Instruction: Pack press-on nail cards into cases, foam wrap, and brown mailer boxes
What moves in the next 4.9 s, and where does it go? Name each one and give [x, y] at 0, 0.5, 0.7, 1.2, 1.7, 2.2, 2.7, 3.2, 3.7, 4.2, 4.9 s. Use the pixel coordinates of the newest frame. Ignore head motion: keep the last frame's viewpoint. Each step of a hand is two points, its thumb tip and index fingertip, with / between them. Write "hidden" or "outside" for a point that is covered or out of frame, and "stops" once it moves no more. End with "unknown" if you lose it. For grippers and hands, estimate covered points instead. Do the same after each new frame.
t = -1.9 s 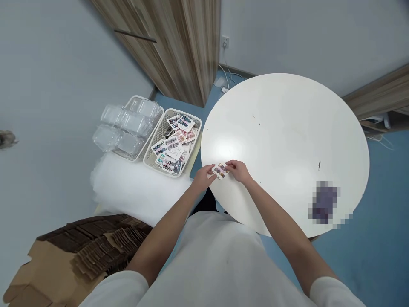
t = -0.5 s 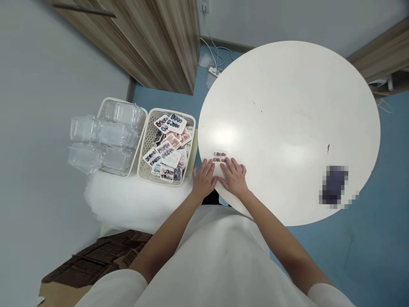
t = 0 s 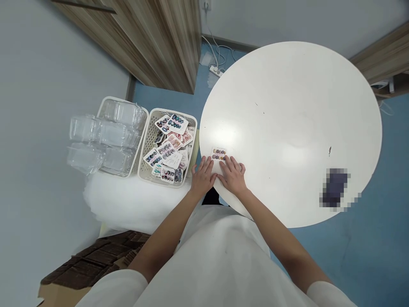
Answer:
clear hinged plastic case: hidden hidden hidden hidden hidden [73, 163] [77, 161] [71, 175] [173, 211] [273, 231] [314, 224]
left hand: [216, 174]/[215, 161] [217, 178]/[215, 165] [215, 190]/[211, 178] [196, 224]/[192, 209] [154, 224]/[143, 203] [80, 174]/[69, 167] [68, 164]/[71, 158] [64, 177]/[63, 167] [166, 206]/[151, 191] [265, 234]/[254, 212] [315, 234]/[307, 214]
right hand: [219, 175]/[220, 163] [225, 185]/[225, 172] [237, 195]/[233, 185] [231, 205]/[223, 198] [171, 204]/[164, 195] [109, 176]/[102, 164] [93, 169]/[87, 152] [89, 181]/[85, 161] [190, 219]/[193, 201] [287, 240]/[281, 219] [319, 221]/[310, 204]

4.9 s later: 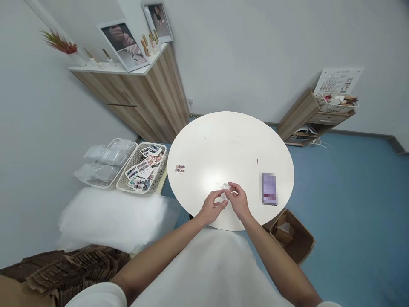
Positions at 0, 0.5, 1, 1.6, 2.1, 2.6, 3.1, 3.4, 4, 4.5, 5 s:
left hand: [226, 201]/[226, 192] [213, 185]/[218, 185] [214, 203]/[215, 176] [218, 203]/[219, 178] [220, 203]/[221, 179] [219, 203]/[219, 180] [214, 202]/[216, 184] [212, 204]/[213, 187] [213, 203]/[211, 190] [217, 203]/[215, 195] [219, 198]/[216, 192]
right hand: [227, 190]/[228, 185] [228, 190]/[231, 183] [228, 190]/[229, 186] [223, 204]/[227, 184] [225, 204]/[227, 185] [224, 202]/[226, 186] [223, 204]/[224, 188] [226, 190]/[223, 185] [229, 189]/[227, 185] [228, 204]/[229, 198] [228, 200]/[231, 194]

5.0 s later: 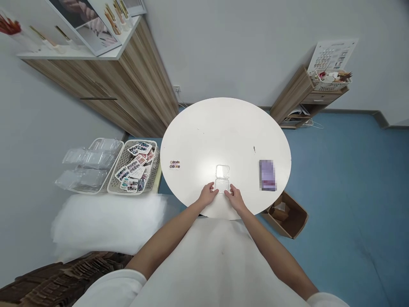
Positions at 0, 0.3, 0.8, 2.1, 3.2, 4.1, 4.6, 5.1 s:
press-on nail card: [174, 165] [174, 165] [174, 165] [174, 165] [194, 169] [224, 176] stops
clear hinged plastic case: [222, 179] [222, 178] [224, 170] stops
left hand: [218, 191]/[214, 185] [218, 191]/[215, 186] [221, 180]/[219, 178] [172, 171]/[168, 160] [191, 177]/[191, 163] [221, 184]/[220, 170] stops
right hand: [227, 192]/[230, 185] [228, 192]/[228, 187] [229, 184]/[228, 178] [184, 174]/[185, 166] [199, 177]/[201, 163] [229, 183]/[228, 171] stops

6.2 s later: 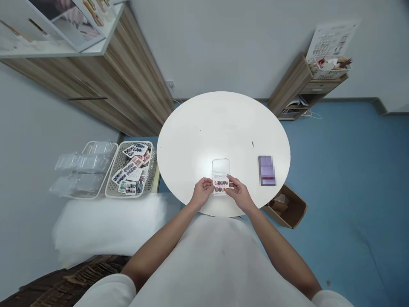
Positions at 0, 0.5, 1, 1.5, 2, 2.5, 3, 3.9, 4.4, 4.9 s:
press-on nail card: [220, 186] [223, 191] [225, 191] [226, 188] [226, 187] [229, 186] [229, 182] [186, 174] [170, 167] [169, 164]
clear hinged plastic case: [220, 177] [223, 182] [226, 181] [225, 186] [226, 187] [229, 186] [229, 182] [186, 174] [171, 166] [169, 164]
left hand: [215, 187]/[213, 183] [214, 192]/[214, 185] [215, 189]/[218, 185] [210, 184]/[220, 187] [219, 191]/[221, 187] [224, 193]/[225, 189] [227, 189]/[226, 187] [183, 183]/[179, 175] [170, 174]/[165, 168] [168, 172]/[163, 165]
right hand: [227, 190]/[227, 176] [235, 188]/[230, 180] [234, 179]/[231, 173] [236, 181]/[232, 177] [237, 183]/[233, 175] [234, 191]/[232, 183] [235, 187]/[235, 175] [187, 179]/[194, 168] [173, 173]/[177, 163] [173, 171]/[176, 161]

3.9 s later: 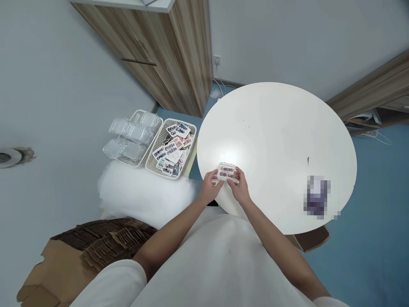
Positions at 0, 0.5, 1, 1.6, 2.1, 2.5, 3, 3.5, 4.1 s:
press-on nail card: [228, 172] [210, 158] [209, 154] stops
clear hinged plastic case: [228, 172] [210, 157] [209, 154] stops
left hand: [222, 181]/[218, 170] [207, 165]/[203, 156] [206, 162]/[201, 152] [208, 164]/[199, 152] [208, 188]/[202, 181] [193, 216]/[190, 209] [174, 225]/[170, 219] [154, 203]/[157, 199] [157, 194]/[159, 193]
right hand: [229, 179]/[236, 167] [211, 165]/[216, 155] [211, 163]/[215, 152] [213, 172]/[222, 159] [238, 197]/[239, 185] [227, 209]/[225, 194] [187, 219]/[185, 208] [165, 202]/[163, 188] [167, 203]/[156, 198]

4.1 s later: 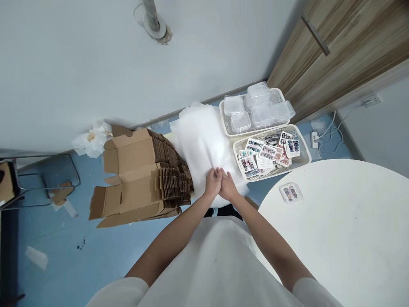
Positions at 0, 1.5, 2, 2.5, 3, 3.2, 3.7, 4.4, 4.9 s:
white foam wrap sheet: [208, 152] [213, 177] [269, 233] [343, 297] [346, 282] [340, 272] [338, 269] [334, 270] [334, 266]
left hand: [220, 172]/[218, 170] [214, 188]/[209, 181] [254, 232]/[255, 211] [321, 286]/[324, 250] [293, 263]/[289, 257] [292, 252]/[289, 250] [302, 243]/[299, 241] [288, 262]/[300, 254] [281, 259]/[299, 251]
right hand: [218, 185]/[214, 172] [231, 195]/[222, 180] [286, 294]/[300, 281] outside outside/[356, 302] [336, 304]/[347, 297] outside [289, 289]/[307, 286] unknown

